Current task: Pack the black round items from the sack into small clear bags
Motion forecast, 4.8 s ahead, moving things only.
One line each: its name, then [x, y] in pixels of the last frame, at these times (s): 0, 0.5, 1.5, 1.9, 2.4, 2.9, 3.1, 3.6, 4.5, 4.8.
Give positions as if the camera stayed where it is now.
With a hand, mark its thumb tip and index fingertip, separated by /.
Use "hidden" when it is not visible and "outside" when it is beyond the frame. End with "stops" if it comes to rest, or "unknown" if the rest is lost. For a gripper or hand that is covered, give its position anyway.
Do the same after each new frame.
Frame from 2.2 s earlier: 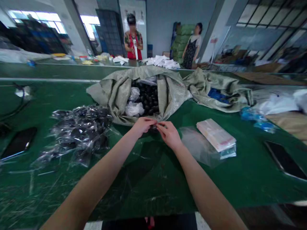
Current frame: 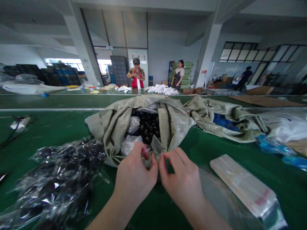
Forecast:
small clear plastic bag: [157, 151] [154, 155] [159, 159] [155, 155] [155, 155] [139, 147] [135, 150] [149, 173] [152, 172] [145, 169]
black oval item: [157, 179] [157, 179] [157, 179] [157, 179] [157, 179] [157, 179] [160, 177] [163, 171] [168, 168] [159, 167]
left hand: [152, 156]/[147, 158] [147, 156]/[143, 167] [153, 155]/[151, 163] [146, 158]/[142, 170] [144, 158]/[138, 176] [144, 157]/[141, 165] [142, 160]/[139, 168] [156, 170]/[150, 174] [159, 166]/[153, 170] [152, 161]/[147, 168]
right hand: [164, 156]/[163, 163] [169, 156]/[169, 165] [171, 156]/[172, 165] [170, 158]/[170, 167] [171, 161]/[171, 168] [158, 182]/[159, 170] [159, 186]/[159, 177] [166, 184]/[165, 167] [170, 180]/[171, 163] [163, 182]/[163, 165]

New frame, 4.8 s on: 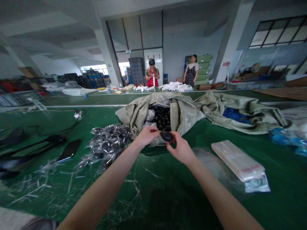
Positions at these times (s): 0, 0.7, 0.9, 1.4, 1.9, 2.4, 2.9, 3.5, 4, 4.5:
small clear plastic bag: [158, 137] [150, 140] [150, 140] [152, 146] [157, 147] [163, 143] [161, 142] [164, 140] [161, 141] [162, 147]
black oval item: [166, 136] [159, 139] [157, 141] [156, 139] [160, 141] [165, 139] [162, 139] [164, 140] [160, 142] [162, 152]
left hand: [162, 132]/[159, 137] [155, 132]/[154, 135] [154, 131]/[154, 134] [154, 131]/[154, 133] [156, 133]/[160, 135] [162, 133]/[164, 136] [161, 130]/[162, 131] [159, 133]/[162, 135] [155, 133]/[157, 133] [161, 137]/[164, 139]
right hand: [168, 144]/[169, 135] [161, 143]/[161, 138] [160, 145]/[159, 140] [158, 143]/[159, 139] [161, 144]/[163, 139] [163, 143]/[168, 145] [167, 137]/[163, 140] [170, 138]/[167, 135] [166, 137]/[165, 133] [169, 145]/[169, 139]

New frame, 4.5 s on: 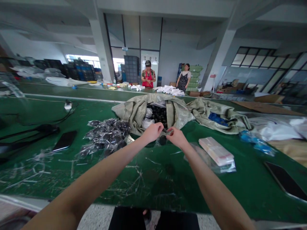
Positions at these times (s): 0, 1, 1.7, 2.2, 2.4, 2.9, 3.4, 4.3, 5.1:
small clear plastic bag: [163, 137] [170, 142] [167, 142] [162, 143] [162, 143] [162, 141] [162, 142] [167, 143] [166, 143]
black oval item: [163, 141] [169, 146] [167, 145] [161, 146] [161, 147] [162, 145] [161, 145] [165, 145] [165, 145]
left hand: [163, 128]/[164, 130] [171, 143]/[165, 142] [163, 136]/[164, 138] unknown
right hand: [168, 135]/[168, 131] [172, 135]/[171, 138] stops

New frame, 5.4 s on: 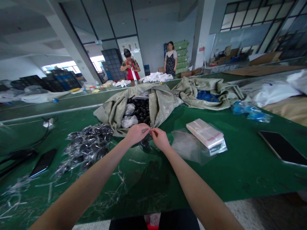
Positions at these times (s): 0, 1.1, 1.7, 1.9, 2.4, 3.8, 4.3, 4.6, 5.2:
left hand: [149, 130]/[151, 131] [149, 130]/[152, 131] [123, 118]/[122, 122] [127, 127]/[125, 131] [145, 137]/[145, 138] [143, 138]/[141, 142] [145, 143]/[144, 143] stops
right hand: [152, 132]/[149, 133] [151, 132]/[149, 133] [156, 129]/[155, 131] [157, 128]/[157, 129] [156, 129]/[157, 128] [155, 134]/[154, 131] stops

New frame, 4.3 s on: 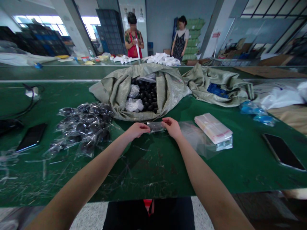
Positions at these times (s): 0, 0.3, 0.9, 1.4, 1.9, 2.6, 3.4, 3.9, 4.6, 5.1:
small clear plastic bag: [156, 127] [156, 127] [157, 127] [158, 127] [156, 127] [153, 123] [154, 123] [156, 123] [147, 122] [103, 113]
black oval item: [156, 128] [156, 128] [157, 128] [158, 128] [156, 127] [153, 125] [154, 124] [156, 123] [147, 122] [103, 114]
left hand: [151, 130]/[150, 131] [151, 131]/[150, 130] [152, 130]/[150, 130] [153, 130]/[150, 131] [152, 130]/[150, 129] [150, 126]/[147, 126] [151, 126]/[148, 126] [152, 123]/[149, 126] [142, 121]/[139, 123] [98, 115]/[99, 116]
right hand: [162, 123]/[162, 120] [162, 123]/[162, 120] [162, 123]/[162, 120] [163, 124]/[163, 120] [161, 126]/[162, 123] [160, 126]/[160, 123] [159, 125]/[162, 123] [160, 123]/[163, 121] [157, 124]/[160, 122] [154, 126]/[156, 125]

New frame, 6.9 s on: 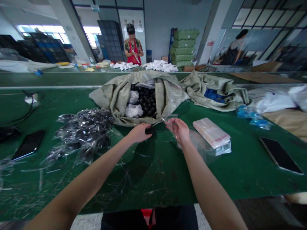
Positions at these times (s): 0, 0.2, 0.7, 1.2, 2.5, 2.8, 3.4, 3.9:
small clear plastic bag: [169, 124] [166, 122] [161, 128] [151, 108] [151, 114] stops
left hand: [152, 134]/[152, 128] [157, 123]/[158, 121] [157, 117]/[157, 117] [149, 112]/[153, 110] [147, 111]/[145, 114] [147, 112]/[146, 110] [149, 114]/[148, 113] [149, 114]/[147, 115]
right hand: [175, 119]/[173, 121] [174, 120]/[172, 122] [171, 117]/[172, 120] [152, 102]/[151, 105] [153, 110]/[155, 115] [154, 113]/[155, 117] [154, 112]/[152, 113] [156, 110]/[154, 111]

